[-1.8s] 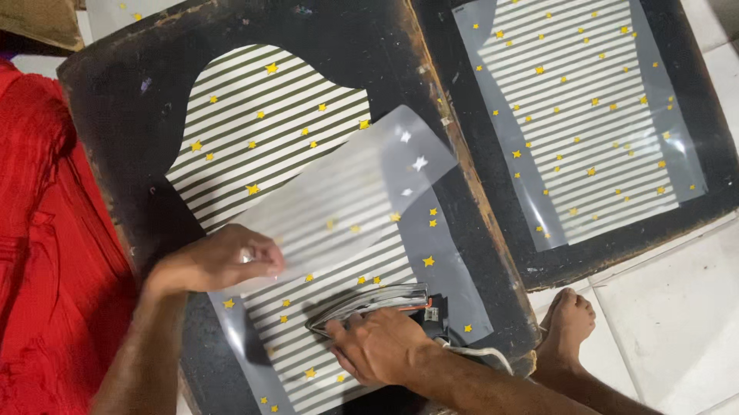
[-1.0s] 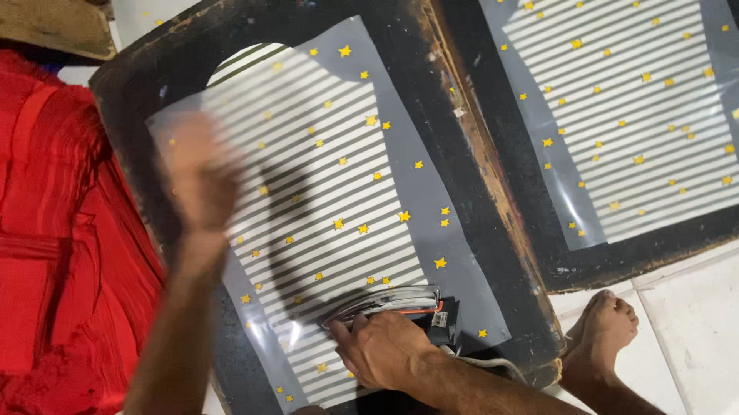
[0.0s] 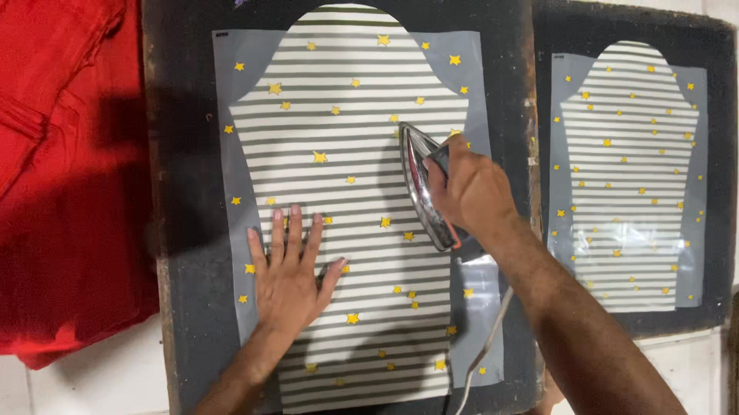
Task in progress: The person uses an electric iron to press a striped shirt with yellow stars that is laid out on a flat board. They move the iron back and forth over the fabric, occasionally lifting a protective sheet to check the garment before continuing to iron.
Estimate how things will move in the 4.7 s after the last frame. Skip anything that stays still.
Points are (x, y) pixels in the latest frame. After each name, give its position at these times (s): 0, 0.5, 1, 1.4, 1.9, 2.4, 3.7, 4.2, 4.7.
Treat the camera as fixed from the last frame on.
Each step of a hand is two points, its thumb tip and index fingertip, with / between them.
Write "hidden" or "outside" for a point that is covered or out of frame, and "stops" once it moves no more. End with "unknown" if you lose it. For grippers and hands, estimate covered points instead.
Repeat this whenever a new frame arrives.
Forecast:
electric clothes iron: (433, 190) (426, 181) (424, 182) (425, 177) (415, 173) (393, 209) (275, 224) (314, 206) (458, 199)
left hand: (344, 262)/(320, 217) (342, 257)/(319, 213) (313, 226)/(288, 183) (312, 224)/(287, 180) (310, 225)/(285, 181) (305, 224)/(278, 180) (252, 268)/(238, 233) (268, 269)/(252, 237) (268, 268)/(253, 237)
right hand: (430, 170)/(446, 157) (420, 162)/(443, 147) (416, 161)/(439, 145) (417, 154)/(438, 146) (410, 147)/(435, 137) (377, 188)/(404, 180) (257, 210)/(282, 196) (297, 210)/(320, 194) (456, 181)/(485, 168)

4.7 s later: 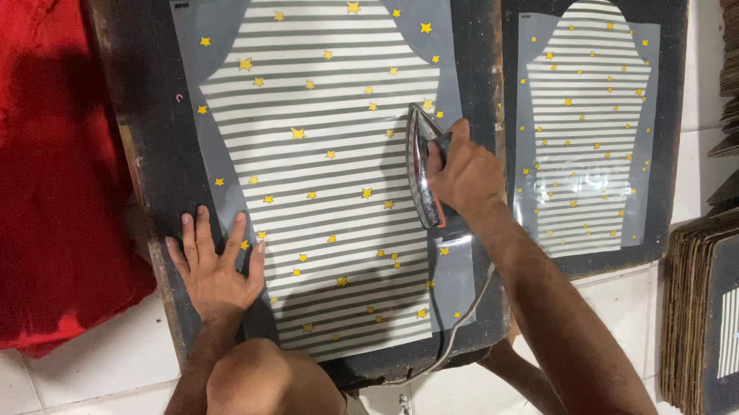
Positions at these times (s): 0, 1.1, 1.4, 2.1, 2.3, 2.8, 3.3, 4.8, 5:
electric clothes iron: (433, 167) (390, 153) (391, 156) (395, 158) (368, 136) (374, 135) (384, 137) (371, 194) (333, 193)
left hand: (260, 245)/(243, 217) (345, 253)/(317, 203) (346, 254)/(319, 204) (405, 288)/(366, 262) (406, 290)/(370, 266) (400, 286)/(364, 262) stops
right hand: (431, 151)/(457, 136) (380, 141)/(387, 115) (377, 143)/(386, 113) (369, 131)/(377, 112) (342, 91)/(348, 81) (345, 111)/(352, 97) (361, 119)/(359, 96) (365, 197)/(351, 177) (322, 195)/(312, 174)

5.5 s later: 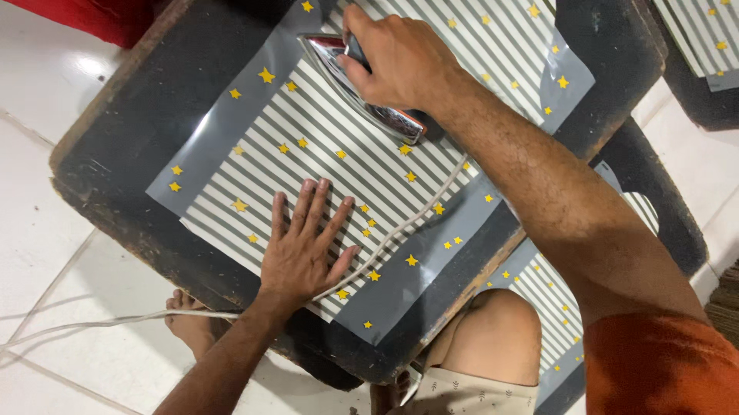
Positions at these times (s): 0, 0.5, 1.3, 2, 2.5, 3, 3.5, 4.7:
electric clothes iron: (358, 83) (417, 121) (429, 130) (389, 160) (316, 108) (321, 111) (338, 122) (284, 142)
left hand: (359, 248)/(352, 196) (362, 250)/(355, 198) (362, 250)/(357, 199) (361, 248)/(355, 197) (343, 243)/(337, 193) (183, 309)/(171, 304) (241, 276)/(237, 238) (297, 240)/(256, 181)
right hand: (344, 57)/(354, 32) (409, 112)/(420, 89) (428, 122)/(434, 99) (384, 155)/(394, 134) (301, 88)/(312, 48) (306, 89)/(319, 48) (319, 110)/(332, 84) (266, 133)/(277, 108)

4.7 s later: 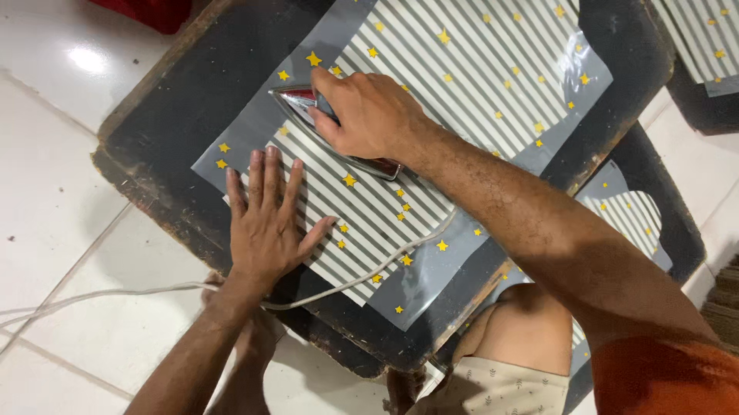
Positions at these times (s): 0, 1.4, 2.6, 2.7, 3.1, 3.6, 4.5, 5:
electric clothes iron: (329, 124) (308, 145) (369, 181) (369, 182) (373, 182) (335, 229) (284, 215) (340, 254)
left hand: (335, 222)/(300, 161) (313, 208)/(256, 152) (316, 208)/(259, 152) (316, 206)/(257, 150) (258, 209)/(226, 169) (245, 217)/(221, 184) stops
right hand: (314, 115)/(325, 92) (295, 132)/(306, 102) (363, 180)/(378, 161) (364, 180)/(376, 159) (371, 184)/(381, 158) (329, 235)/(337, 212) (274, 212)/(286, 194) (335, 255)/(342, 232)

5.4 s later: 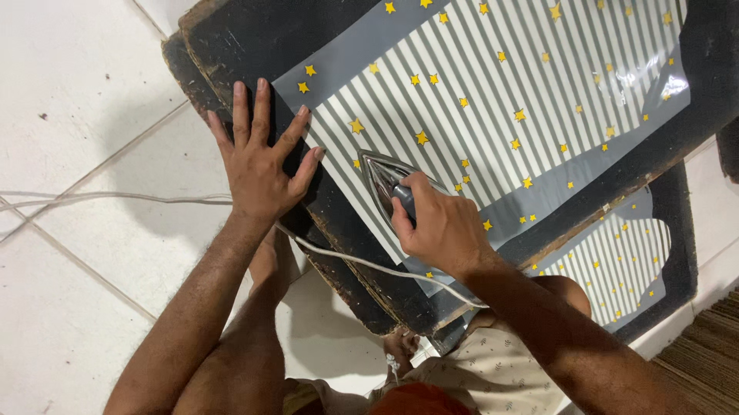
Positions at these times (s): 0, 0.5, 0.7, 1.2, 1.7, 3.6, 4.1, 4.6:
electric clothes iron: (402, 202) (384, 178) (373, 141) (422, 216) (455, 225) hidden hidden (609, 371)
translucent star transfer sheet: (487, 104) (487, 104) (487, 104) (487, 104) (487, 104) (465, 81) (474, 80) (470, 99)
left hand: (321, 148)/(308, 110) (321, 148)/(309, 110) (323, 151)/(311, 112) (322, 145)/(313, 109) (324, 147)/(315, 109) outside outside outside
right hand: (399, 205)/(408, 186) (377, 180)/(388, 166) (369, 142)/(380, 129) (418, 220)/(428, 205) (454, 218)/(465, 203) unknown

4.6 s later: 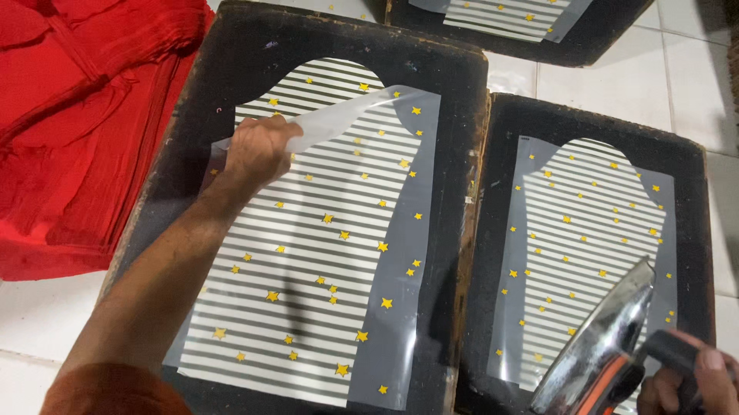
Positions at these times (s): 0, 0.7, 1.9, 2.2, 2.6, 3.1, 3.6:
electric clothes iron: (606, 346) (604, 353) (589, 335) (600, 337) (570, 330) (428, 264) (407, 225)
translucent star transfer sheet: (314, 231) (323, 250) (326, 282) (324, 298) (315, 260) (310, 212) (308, 211)
left hand: (283, 149)/(294, 140) (289, 268)/(302, 264) (328, 371)/(317, 368) (333, 388)/(334, 378) (281, 230)/(285, 227) (278, 101)/(276, 100) (280, 104)/(278, 105)
right hand: (710, 346)/(667, 330) (692, 343)/(652, 333) (673, 325)/(634, 319) (679, 331)/(643, 322) (637, 313)/(615, 307) (422, 242)/(426, 235) (402, 214)/(416, 204)

